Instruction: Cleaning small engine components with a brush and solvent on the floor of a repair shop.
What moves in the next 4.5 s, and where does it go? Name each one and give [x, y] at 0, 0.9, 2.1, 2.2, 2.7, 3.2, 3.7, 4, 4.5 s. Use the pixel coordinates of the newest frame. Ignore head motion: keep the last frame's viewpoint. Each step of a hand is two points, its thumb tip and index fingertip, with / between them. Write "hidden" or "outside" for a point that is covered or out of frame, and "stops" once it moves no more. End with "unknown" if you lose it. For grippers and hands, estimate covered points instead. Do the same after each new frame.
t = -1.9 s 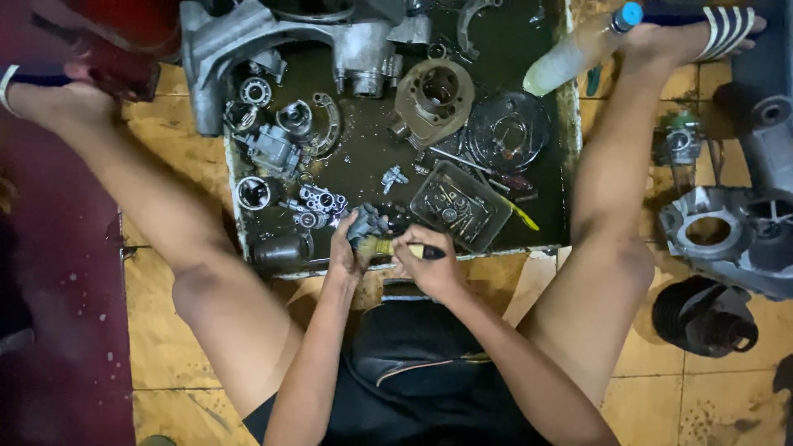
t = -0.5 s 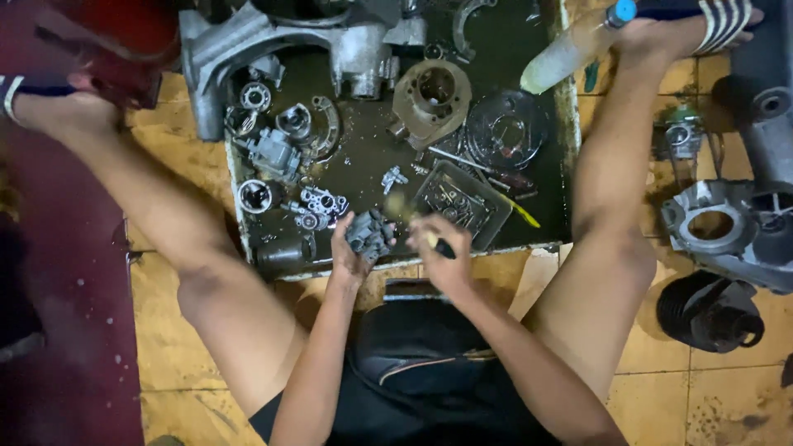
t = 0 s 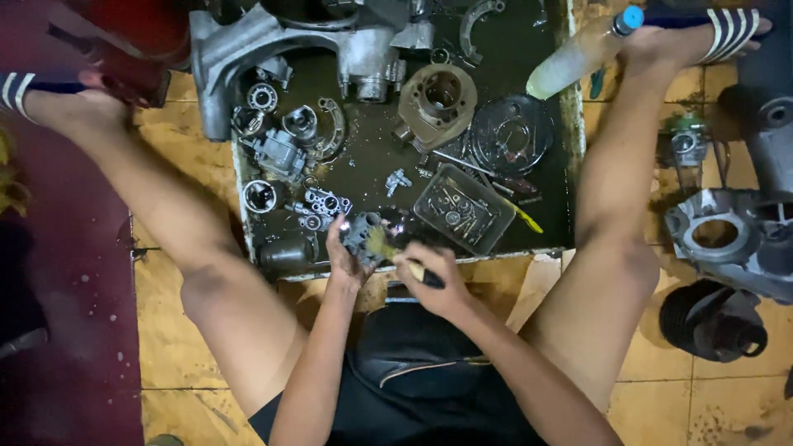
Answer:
small grey carburetor body: [364, 237] [370, 233] [376, 234] stops
paintbrush with yellow band and black-tipped handle: [405, 260] [412, 253] [404, 261] [410, 252] [415, 248] [413, 251] [407, 259] [411, 256] [440, 232]
left hand: [340, 214]/[368, 217] [354, 214]/[372, 217] [357, 213]/[374, 218] [362, 212]/[374, 219] [369, 208]/[383, 217] [371, 210]/[389, 218] [366, 215]/[382, 223] [375, 212]/[382, 222] [348, 212]/[387, 223]
right hand: [393, 267]/[394, 267] [408, 246]/[408, 249] [384, 266]/[389, 255] [411, 254]/[406, 254] [409, 254]/[404, 250] [411, 261]/[408, 253] [394, 270]/[397, 265] [401, 269]/[406, 265] [433, 242]/[434, 241]

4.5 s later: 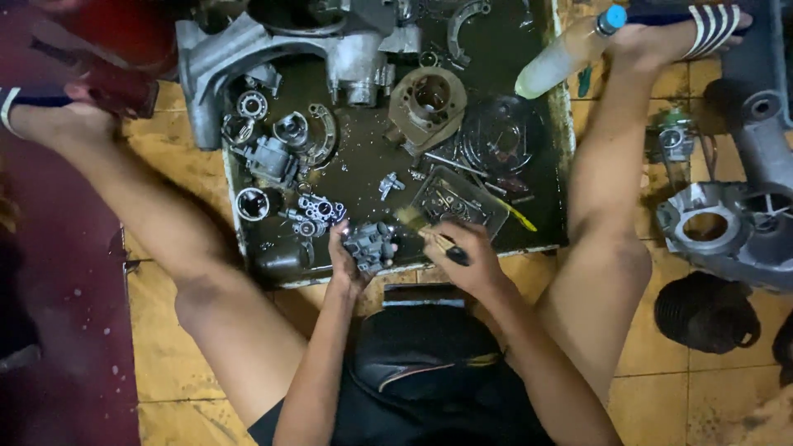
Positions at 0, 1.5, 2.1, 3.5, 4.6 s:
paintbrush with yellow band and black-tipped handle: [432, 235] [425, 239] [427, 243] [414, 275] [426, 265]
right hand: [425, 245]/[426, 245] [421, 244]/[426, 239] [420, 242]/[423, 240] [398, 285]/[414, 281] [420, 275]/[426, 273]

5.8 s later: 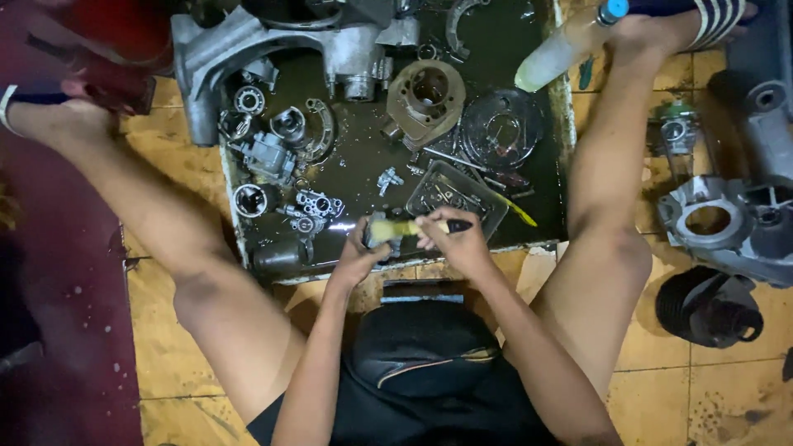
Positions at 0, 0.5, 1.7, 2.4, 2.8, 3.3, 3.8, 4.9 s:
paintbrush with yellow band and black-tipped handle: [420, 228] [408, 241] [399, 244] [400, 250] [399, 260] [400, 248] [415, 225] [398, 246]
left hand: [393, 251]/[384, 225] [406, 258]/[386, 228] [400, 249]/[369, 220] [384, 261]/[371, 228] [382, 264]/[374, 218] [386, 264]/[376, 221] stops
right hand: [422, 223]/[423, 225] [406, 236]/[398, 236] [393, 244]/[387, 238] [400, 253]/[396, 246] [390, 269]/[387, 261] [392, 260]/[389, 253] [405, 232]/[405, 230] [395, 254]/[398, 257]

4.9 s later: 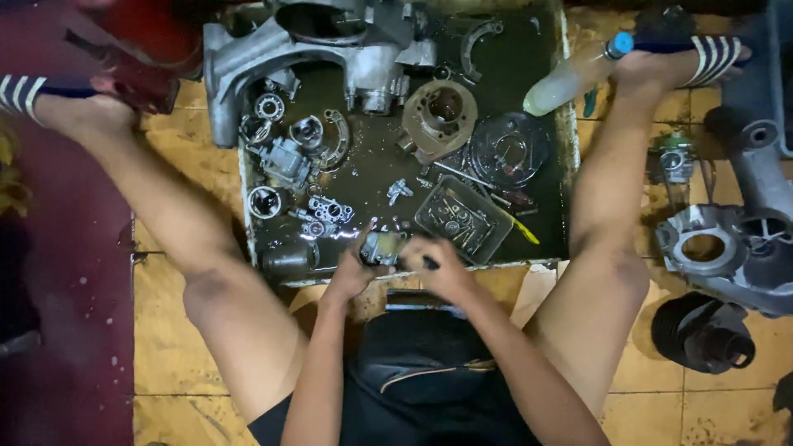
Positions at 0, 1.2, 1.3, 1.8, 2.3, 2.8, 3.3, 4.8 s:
small grey carburetor body: [383, 249] [387, 248] [387, 244] [375, 244] [382, 241] [381, 239] [375, 242] [372, 236]
paintbrush with yellow band and black-tipped handle: [409, 254] [418, 251] [431, 241] stops
left hand: [400, 271]/[385, 224] [402, 271]/[385, 224] [404, 266]/[380, 224] [402, 260]/[377, 246] [389, 260]/[368, 230] [399, 257]/[372, 227] [384, 255]/[363, 241] [395, 244]/[365, 231]
right hand: [406, 262]/[408, 265] [409, 257]/[407, 253] [424, 245]/[421, 245] [418, 248]/[417, 245] [421, 250]/[418, 242] [415, 248]/[415, 246] [417, 243]/[417, 244] [419, 241]/[420, 241]

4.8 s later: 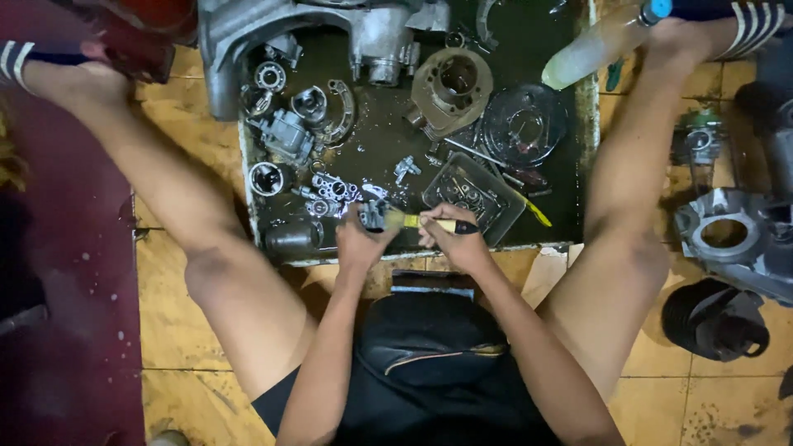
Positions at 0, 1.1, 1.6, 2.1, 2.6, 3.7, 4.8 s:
small grey carburetor body: [374, 217] [385, 216] [392, 215] [402, 218] stops
paintbrush with yellow band and black-tipped handle: [430, 223] [439, 223] [440, 217] [420, 238] [445, 228] [446, 233] [468, 208]
left hand: [397, 225]/[367, 211] [401, 233]/[370, 200] [403, 240]/[385, 191] [410, 247]/[389, 198] [403, 252]/[392, 218] [413, 248]/[388, 194] [411, 251]/[398, 210]
right hand: [423, 222]/[424, 223] [432, 223]/[429, 221] [431, 218]/[431, 218] [410, 240]/[409, 238] [442, 231]/[444, 228] [431, 239]/[430, 234] [458, 201]/[453, 196]

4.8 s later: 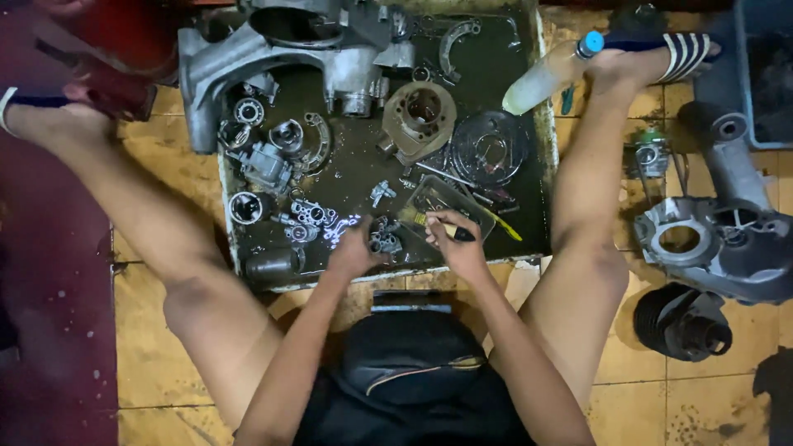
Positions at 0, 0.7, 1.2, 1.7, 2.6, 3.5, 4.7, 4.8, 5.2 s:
small grey carburetor body: [384, 239] [371, 243] [359, 246] [357, 244] [371, 237] [386, 249] [385, 250] [384, 248] [381, 244]
paintbrush with yellow band and black-tipped handle: [439, 225] [444, 220] [428, 233] [476, 214] [480, 223] [493, 178] stops
left hand: [389, 270]/[376, 231] [353, 236]/[376, 239] [333, 242]/[369, 237] [341, 239]/[370, 240] [384, 254]/[361, 230] [369, 231]/[376, 232] [374, 232]/[378, 228] [368, 232]/[375, 236] [374, 223]/[371, 229]
right hand: [430, 219]/[425, 215] [440, 212]/[432, 209] [426, 229]/[419, 230] [500, 205]/[491, 206] [491, 230]/[485, 222] [382, 282]/[382, 232] [381, 261]/[383, 229] [383, 265]/[382, 233] [381, 268]/[389, 227]

